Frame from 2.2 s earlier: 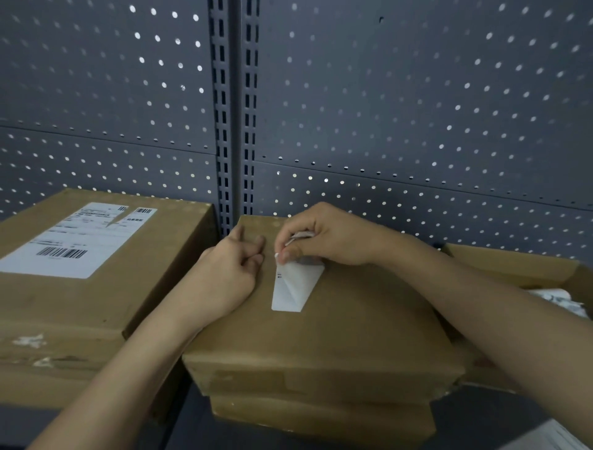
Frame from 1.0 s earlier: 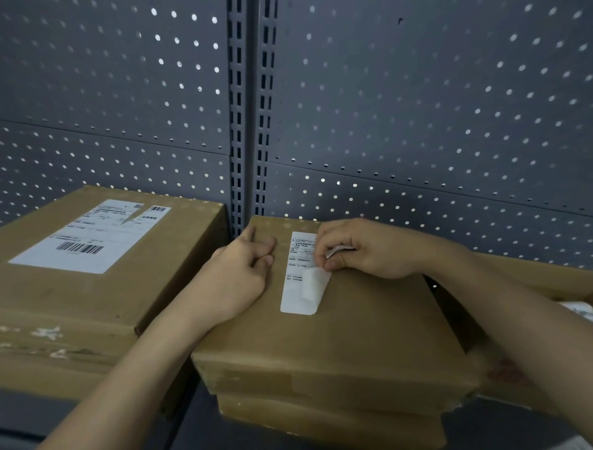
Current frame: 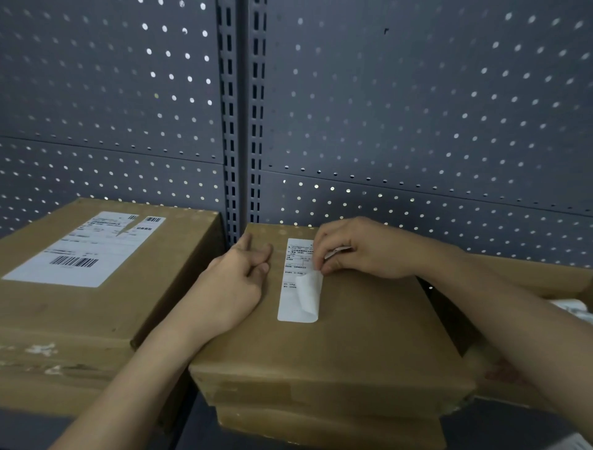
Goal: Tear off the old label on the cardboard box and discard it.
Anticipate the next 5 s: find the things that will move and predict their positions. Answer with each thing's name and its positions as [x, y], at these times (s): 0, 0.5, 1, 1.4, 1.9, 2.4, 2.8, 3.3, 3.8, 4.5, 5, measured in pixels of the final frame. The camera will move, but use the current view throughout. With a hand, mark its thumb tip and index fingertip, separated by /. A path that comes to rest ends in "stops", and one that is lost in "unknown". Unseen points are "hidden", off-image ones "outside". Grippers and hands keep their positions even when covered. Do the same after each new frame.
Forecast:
old white shipping label: [300, 282] [299, 292] [293, 286] [300, 279] [283, 281] [297, 228] [347, 169] [341, 216] [317, 259] [363, 216] [346, 259]
left hand: [265, 260]/[273, 237] [263, 261]/[275, 239] [263, 261]/[279, 246] [264, 260]/[273, 239] [263, 262]/[279, 245] [265, 259]/[280, 248] [265, 259]/[274, 239] [276, 262]/[285, 243] [279, 265]/[282, 242] [283, 262]/[281, 254] [293, 257]/[291, 242]
right hand: [320, 267]/[313, 269] [288, 269]/[286, 271] [284, 260]/[283, 265] [319, 258]/[291, 240] [281, 275]/[284, 273] [300, 210]/[306, 223] [357, 164]/[353, 172] [350, 204]/[320, 192] [295, 246]/[302, 251] [358, 213]/[336, 212] [335, 267]/[324, 265]

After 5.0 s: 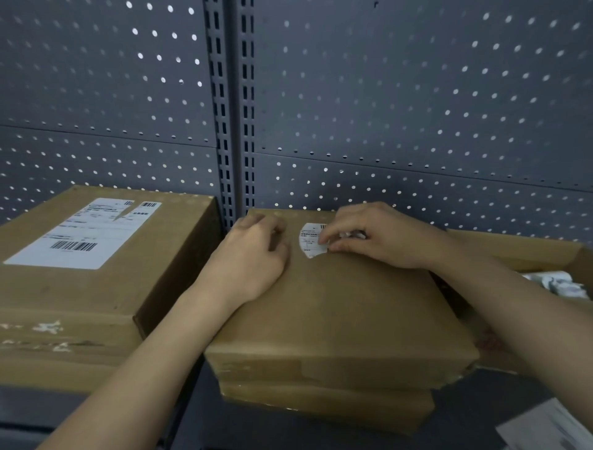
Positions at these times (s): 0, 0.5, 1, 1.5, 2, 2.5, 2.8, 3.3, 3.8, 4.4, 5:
old white shipping label: [339, 238] [314, 240] [313, 226] [343, 204] [325, 225] [313, 232] [315, 230] [320, 225] [320, 224] [350, 197] [353, 200]
left hand: [288, 237]/[286, 223] [286, 235]/[286, 224] [268, 236]/[286, 221] [267, 236]/[285, 222] [267, 237]/[285, 221] [265, 237]/[283, 220] [265, 235]/[283, 220] [266, 237]/[284, 222] [268, 235]/[285, 222] stops
right hand: [329, 245]/[318, 244] [317, 240]/[316, 247] [312, 210]/[311, 219] [339, 206]/[322, 208] [303, 228]/[305, 228] [295, 234]/[303, 236] [307, 224]/[308, 233] [301, 226]/[302, 222] [319, 206]/[319, 216] [343, 196]/[342, 196] [340, 200]/[329, 208]

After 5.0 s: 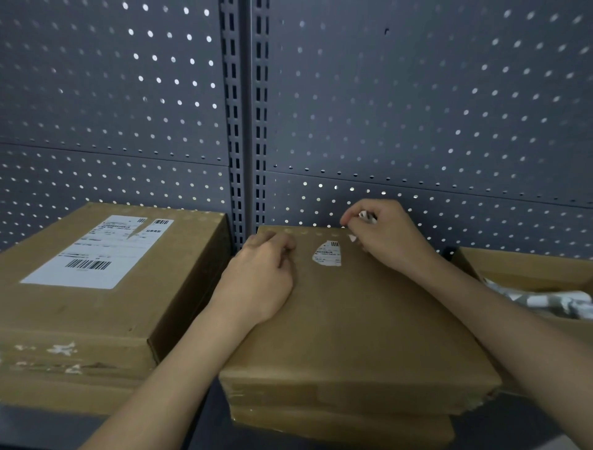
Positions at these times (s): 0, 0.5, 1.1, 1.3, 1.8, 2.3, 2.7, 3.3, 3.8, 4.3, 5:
old white shipping label: [364, 219] [356, 220] [345, 233] [341, 236] [344, 235] [340, 240] [345, 238] [345, 242] [343, 242] [364, 229] [435, 231]
left hand: [282, 252]/[297, 240] [287, 249]/[298, 238] [290, 250]/[297, 238] [290, 249]/[297, 238] [289, 251]/[296, 240] [283, 251]/[298, 239] [281, 252]/[298, 240] [282, 252]/[299, 239] [282, 253]/[298, 239] [284, 253]/[299, 241] [310, 254]/[315, 226]
right hand: [352, 218]/[341, 226] [342, 222]/[327, 223] [326, 239]/[321, 238] [326, 237]/[326, 241] [327, 238]/[322, 235] [332, 235]/[335, 241] [325, 242]/[322, 218] [335, 234]/[338, 243] [335, 230]/[338, 240] [344, 217]/[366, 225] [441, 192]/[425, 221]

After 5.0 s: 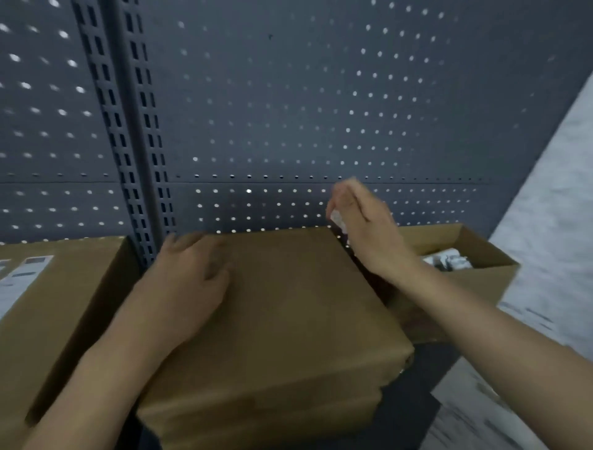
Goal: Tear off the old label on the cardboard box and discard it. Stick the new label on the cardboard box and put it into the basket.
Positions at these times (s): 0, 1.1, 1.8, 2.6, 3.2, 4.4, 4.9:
old white shipping label: [339, 221] [454, 261] [465, 257] stops
long strip of labels on backing paper: [491, 380] [491, 380] [491, 380] [529, 398] [532, 396] [545, 409] [528, 392]
left hand: [230, 263]/[231, 233] [514, 391]/[495, 382] [484, 437]/[445, 407] [517, 425]/[525, 424] [518, 426]/[543, 428] [530, 420]/[529, 433] [497, 393]/[503, 410]
right hand: [339, 185]/[331, 213] [475, 251]/[473, 267] [501, 274]/[497, 275] [528, 414]/[521, 398] [528, 422]/[517, 396] [548, 442]/[544, 437] outside

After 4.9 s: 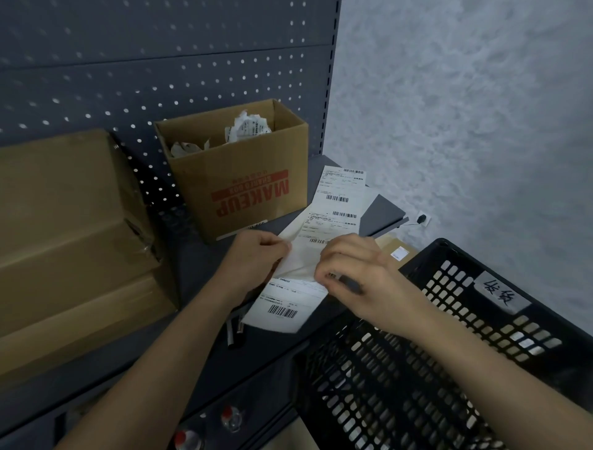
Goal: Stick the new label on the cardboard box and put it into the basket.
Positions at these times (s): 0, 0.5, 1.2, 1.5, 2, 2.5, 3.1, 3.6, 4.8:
new white shipping label: [290, 299] [291, 283] [364, 238] [380, 222] [379, 208] [410, 192] [425, 176] [335, 215] outside
long strip of labels on backing paper: [320, 237] [320, 233] [318, 215] [309, 245] [306, 246] [314, 244] [317, 250] [294, 258] [294, 258]
left hand: [290, 244]/[294, 256] [289, 245]/[291, 259] [273, 256]/[271, 268] [276, 250]/[269, 265] [269, 249]/[264, 264] [263, 253]/[268, 267] [268, 265]/[273, 267] [255, 203]/[266, 201] outside
right hand: [320, 274]/[319, 278] [340, 258]/[339, 264] [408, 204]/[407, 207] [426, 185]/[428, 183] [424, 172]/[423, 168] [462, 153]/[462, 140] [476, 127]/[479, 110] [370, 137]/[366, 116] [50, 106]/[48, 121]

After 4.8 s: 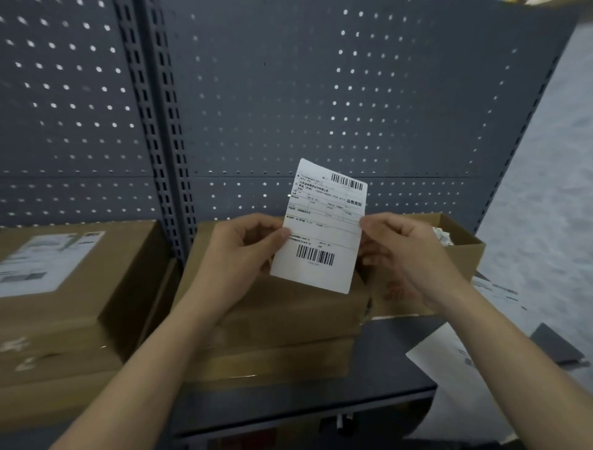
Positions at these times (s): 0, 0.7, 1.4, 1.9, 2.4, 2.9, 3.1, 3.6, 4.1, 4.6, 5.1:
new white shipping label: [321, 225] [266, 226] [271, 237] [269, 240] [270, 240] [269, 241] [270, 241] [268, 247] [271, 250] stops
left hand: [286, 230]/[294, 232] [227, 225]/[235, 232] [247, 247]/[239, 245] [249, 253]/[243, 224] [252, 260]/[244, 225] [250, 264]/[245, 221] [250, 265]/[245, 222] [265, 270]/[255, 228] [267, 267]/[256, 242] [263, 262]/[268, 231] [270, 261]/[256, 218]
right hand: [365, 221]/[351, 225] [297, 220]/[293, 217] [295, 245]/[295, 227] [293, 249]/[293, 229] [292, 252]/[292, 232] [289, 259]/[290, 233] [288, 260]/[289, 233] [283, 256]/[290, 206] [284, 257]/[283, 241] [279, 262]/[259, 249] [274, 255]/[270, 225]

